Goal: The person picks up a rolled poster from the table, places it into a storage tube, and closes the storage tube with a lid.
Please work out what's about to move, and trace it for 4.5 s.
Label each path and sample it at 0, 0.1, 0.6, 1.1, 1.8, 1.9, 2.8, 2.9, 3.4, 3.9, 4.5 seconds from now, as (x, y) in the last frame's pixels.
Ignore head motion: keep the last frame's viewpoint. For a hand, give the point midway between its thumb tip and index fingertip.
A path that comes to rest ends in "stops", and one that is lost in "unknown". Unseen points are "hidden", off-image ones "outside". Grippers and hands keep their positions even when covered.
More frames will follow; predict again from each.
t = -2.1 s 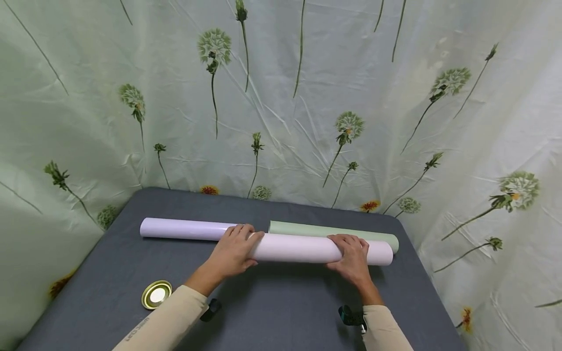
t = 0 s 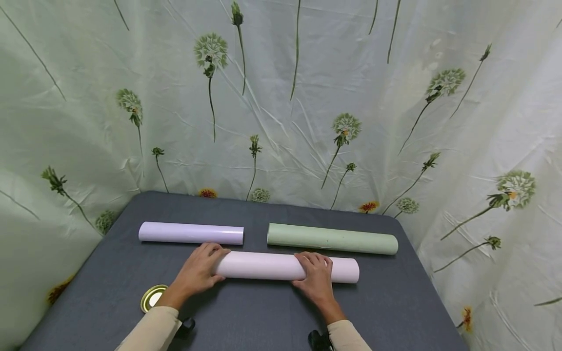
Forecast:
left hand: (224, 266) (223, 267) (221, 270) (223, 268) (212, 240) (206, 237) (185, 232) stops
right hand: (290, 270) (289, 271) (288, 273) (288, 274) (313, 254) (316, 250) (334, 239) stops

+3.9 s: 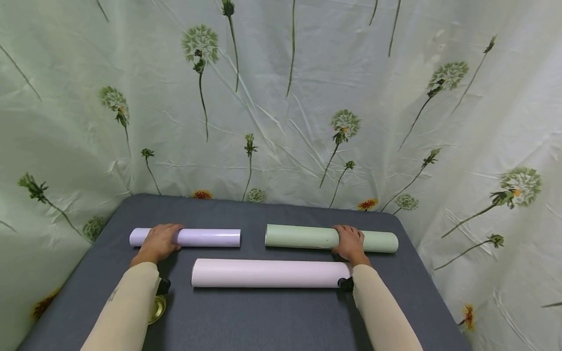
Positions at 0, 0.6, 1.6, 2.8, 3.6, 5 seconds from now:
lavender rolled poster: (185, 238) (186, 237) (185, 228) (190, 222) (190, 222) (199, 218)
green storage tube: (331, 238) (331, 238) (332, 239) (335, 236) (337, 231) (339, 228)
left hand: (176, 239) (177, 239) (178, 230) (182, 223) (181, 222) (190, 219)
right hand: (331, 240) (331, 240) (330, 241) (333, 237) (335, 233) (338, 231)

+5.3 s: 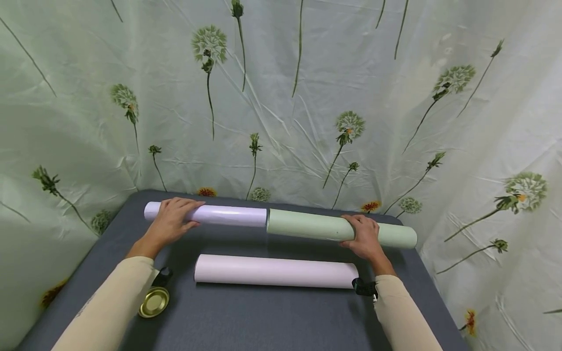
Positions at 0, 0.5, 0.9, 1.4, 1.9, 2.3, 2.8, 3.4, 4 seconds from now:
lavender rolled poster: (205, 214) (209, 216) (210, 215) (214, 216) (216, 218) (219, 219) (222, 221) (230, 223) (237, 222)
left hand: (196, 216) (199, 217) (200, 216) (204, 217) (206, 219) (208, 220) (211, 223) (218, 226) (224, 224)

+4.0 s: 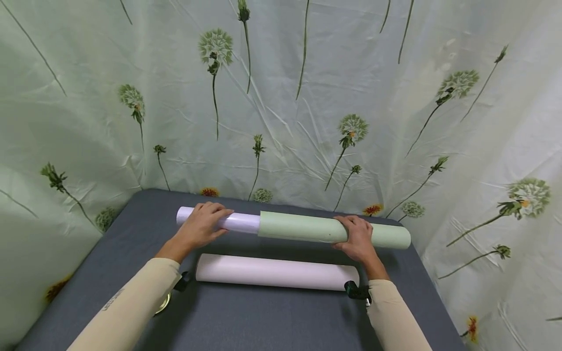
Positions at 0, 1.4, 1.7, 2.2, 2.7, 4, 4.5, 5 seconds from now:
lavender rolled poster: (239, 222) (250, 225) (252, 225) (258, 226) (262, 226) (267, 225) stops
left hand: (227, 224) (238, 225) (240, 226) (244, 227) (247, 227) (209, 210) (203, 215) (206, 215)

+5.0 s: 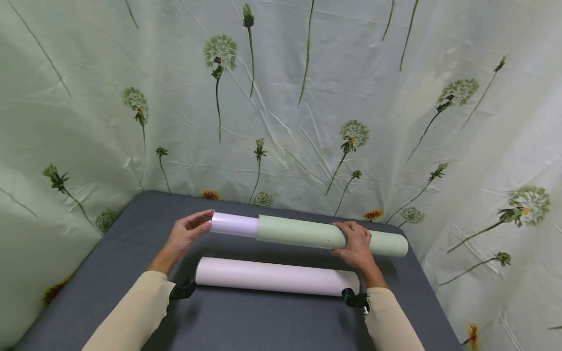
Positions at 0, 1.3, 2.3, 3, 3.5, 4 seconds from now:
lavender rolled poster: (270, 229) (277, 231) (285, 232) (294, 233) (299, 233) (302, 233)
left hand: (207, 218) (215, 220) (224, 223) (233, 223) (238, 224) (242, 224)

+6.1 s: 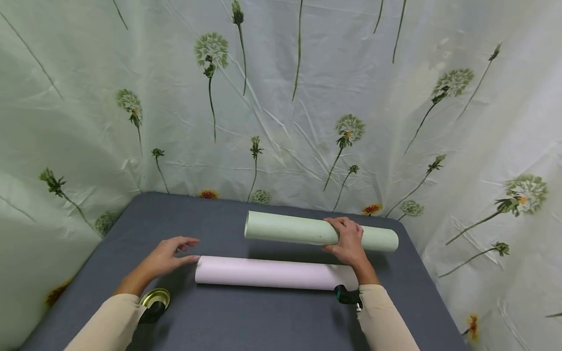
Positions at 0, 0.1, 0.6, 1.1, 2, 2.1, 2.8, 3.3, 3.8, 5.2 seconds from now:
gold metal lid: (155, 300) (155, 300) (155, 300) (155, 301) (157, 290) (157, 288) (164, 274) (172, 259) (190, 246) (217, 230)
left hand: (196, 252) (191, 260) (168, 296) (160, 307) (166, 292) (166, 290) (173, 275) (182, 259) (197, 246) (220, 230)

